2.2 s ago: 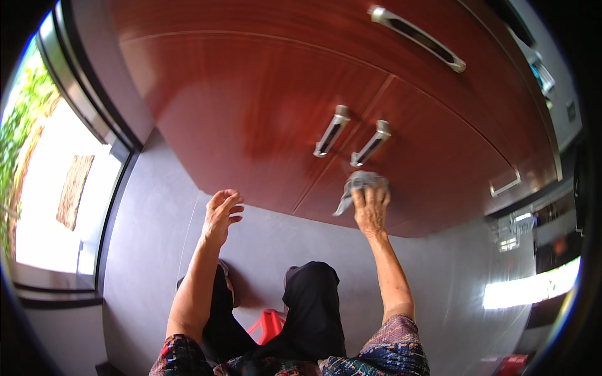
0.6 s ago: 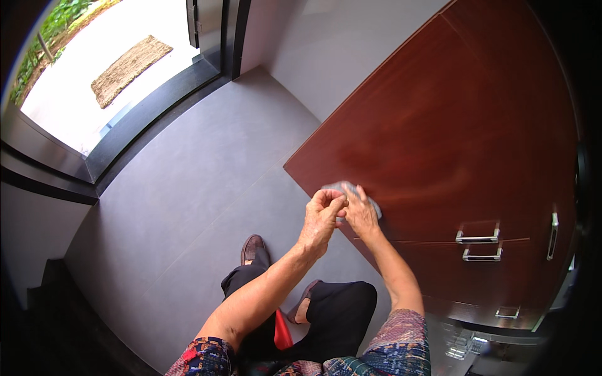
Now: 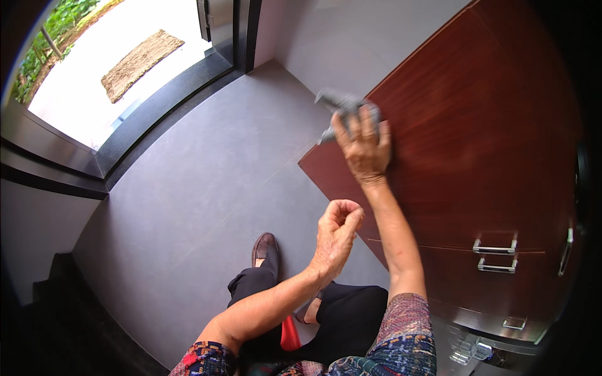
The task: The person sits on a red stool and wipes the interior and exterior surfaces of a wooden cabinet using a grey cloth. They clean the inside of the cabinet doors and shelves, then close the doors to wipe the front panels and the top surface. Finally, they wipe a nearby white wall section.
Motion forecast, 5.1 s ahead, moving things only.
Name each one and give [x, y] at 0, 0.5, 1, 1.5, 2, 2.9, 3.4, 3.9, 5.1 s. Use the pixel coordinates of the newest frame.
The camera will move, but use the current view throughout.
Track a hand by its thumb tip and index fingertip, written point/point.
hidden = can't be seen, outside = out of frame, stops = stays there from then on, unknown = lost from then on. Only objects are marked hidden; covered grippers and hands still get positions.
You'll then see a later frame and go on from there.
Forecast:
grey cloth: [348, 113] [350, 205] [396, 143] [413, 217] [360, 209] [532, 252] [478, 277] [388, 217] [388, 198]
left hand: [361, 210]/[359, 209] [368, 214]/[367, 212] [357, 203]/[353, 201] [354, 205]/[351, 204] [363, 206]/[359, 207] [365, 209]/[361, 208] [373, 214]/[369, 212] [373, 213]/[370, 214] [333, 197]/[330, 197]
right hand: [346, 130]/[341, 116] [349, 219]/[345, 209] [398, 174]/[390, 153] [413, 234]/[409, 218] [363, 219]/[360, 208] [527, 263]/[540, 257] [475, 272]/[484, 278] [396, 223]/[397, 224] [399, 194]/[397, 184]

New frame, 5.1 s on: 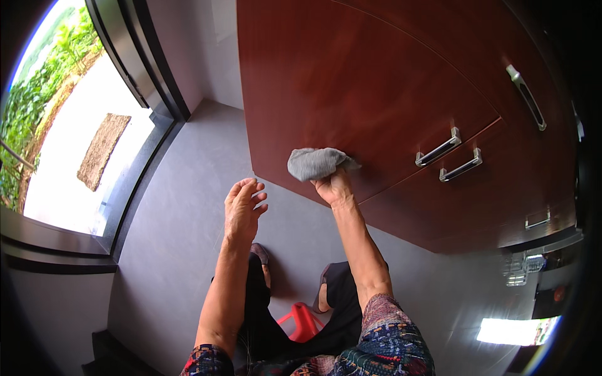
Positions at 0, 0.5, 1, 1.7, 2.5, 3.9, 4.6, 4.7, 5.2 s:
grey cloth: [318, 163] [297, 173] [289, 173] [284, 165] [269, 189] [315, 201] [333, 197] [340, 197] [344, 200]
left hand: [254, 181]/[255, 182] [269, 169]/[272, 160] [288, 170]/[287, 156] [287, 171]/[292, 161] [295, 177]/[288, 151] [292, 167]/[292, 170] [283, 172]/[288, 160] [283, 179]/[293, 168] [323, 204]/[326, 193]
right hand: [326, 154]/[321, 147] [372, 167]/[348, 138] [338, 177]/[340, 160] [291, 194]/[276, 184] [326, 191]/[292, 177] [346, 191]/[343, 175] [376, 184]/[374, 184] [381, 183]/[379, 180] [377, 150]/[375, 145]

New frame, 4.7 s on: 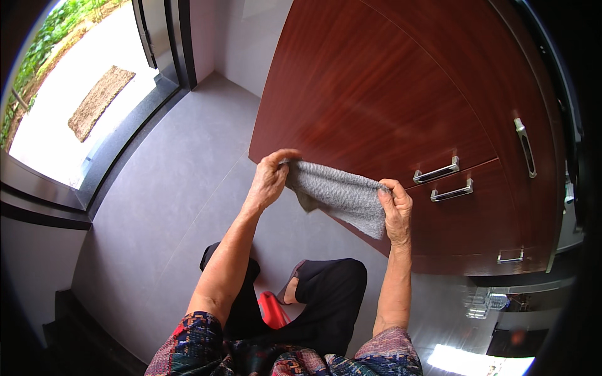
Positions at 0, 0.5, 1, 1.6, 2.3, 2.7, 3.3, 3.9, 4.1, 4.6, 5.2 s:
grey cloth: [339, 195] [344, 197] [340, 38] [409, 6] [333, 100] [285, 136] [374, 27] [524, 86] [538, 115] [542, 157] [524, 241]
left hand: [287, 166]/[299, 157] [324, 197]/[326, 188] [395, 69]/[383, 35] [442, 45]/outside [356, 133]/[346, 87] [284, 125]/[262, 124] [404, 73]/[375, 15] [521, 97]/[534, 92] [537, 119]/[550, 109] [534, 167]/[545, 166] [515, 247]/[530, 243]
right hand: [380, 189]/[377, 186] [384, 159]/[383, 154] [431, 124]/[443, 98] [439, 131]/[453, 112] [439, 132]/[451, 112] [443, 137]/[454, 118] [443, 142]/[454, 120] [429, 288]/[442, 277] [426, 302]/[438, 291] [415, 305]/[423, 300] [403, 288]/[405, 286]

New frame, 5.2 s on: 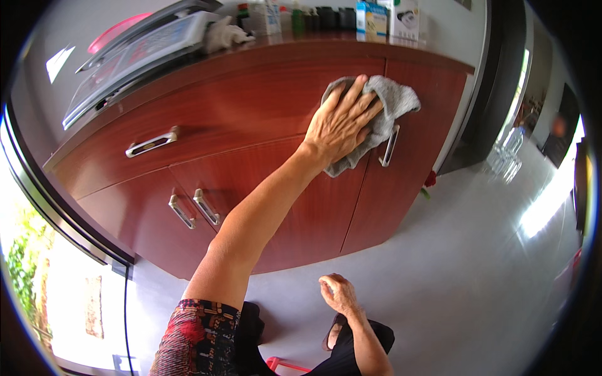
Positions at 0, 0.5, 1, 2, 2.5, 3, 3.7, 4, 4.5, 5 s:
grey cloth: [369, 115] [382, 121] [334, 225] [435, 117] [402, 207] [351, 225] [278, 145] [303, 106] [374, 89] [303, 52]
left hand: [371, 133]/[379, 103] [375, 139]/[385, 116] [319, 231]/[332, 221] [434, 129]/[449, 105] [392, 213]/[406, 206] [342, 226]/[355, 221] [280, 179]/[286, 140] [307, 137]/[310, 101] [371, 112]/[380, 83] [313, 59]/[306, 35]
right hand: [324, 285]/[324, 282] [334, 293]/[337, 288] [333, 290]/[335, 284] [325, 284]/[330, 278] [328, 283]/[332, 279] [331, 279]/[334, 272] [337, 279]/[339, 271] [334, 279]/[336, 272] [341, 280]/[344, 272] [340, 281]/[342, 272]

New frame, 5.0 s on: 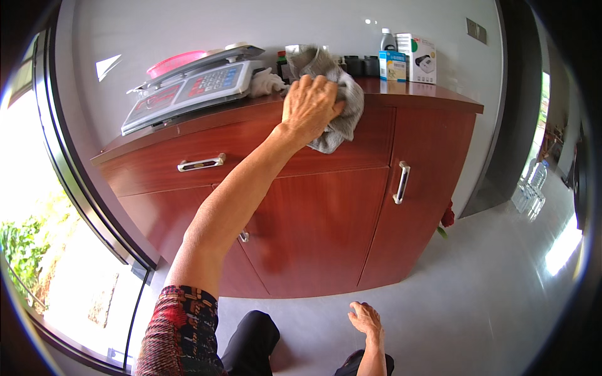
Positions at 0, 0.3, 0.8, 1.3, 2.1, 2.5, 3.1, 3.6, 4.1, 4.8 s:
grey cloth: [329, 99] [341, 109] [335, 112] [326, 106] [413, 105] [440, 112] [438, 119] [444, 130] [487, 135] [570, 158]
left hand: [337, 105]/[332, 83] [348, 112]/[329, 95] [337, 106]/[326, 90] [326, 115]/[318, 88] [421, 132]/[416, 96] [456, 125]/[444, 104] [451, 119]/[442, 118] [451, 134]/[445, 128] [482, 122]/[481, 126] [569, 151]/[570, 158]
right hand: [350, 313]/[354, 306] [333, 319]/[336, 313] [332, 331]/[335, 324] [340, 338]/[344, 333] [437, 361]/[439, 358] [466, 372]/[464, 372] [502, 336]/[497, 339] [528, 344]/[522, 349] [531, 294]/[527, 299] [576, 168]/[574, 167]

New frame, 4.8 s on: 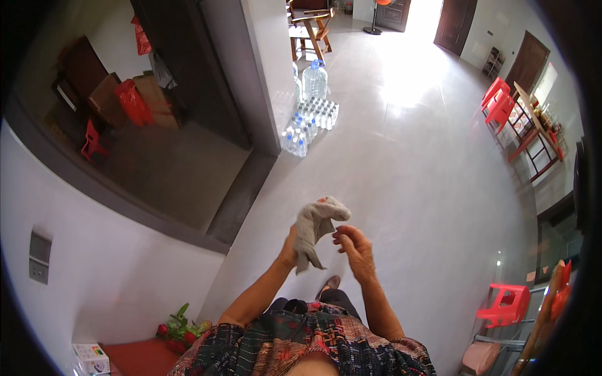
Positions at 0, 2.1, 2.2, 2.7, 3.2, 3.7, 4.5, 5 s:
grey cloth: [315, 228] outside outside outside outside outside outside [240, 6]
left hand: [310, 218]/[324, 204] [269, 4]/outside [265, 6]/outside [264, 6]/outside [264, 11]/[257, 1] [308, 37]/[299, 41] [347, 53]/[343, 59] [336, 54]/[332, 60]
right hand: [345, 236]/[341, 226] outside outside outside outside outside outside [243, 9]/[238, 3]

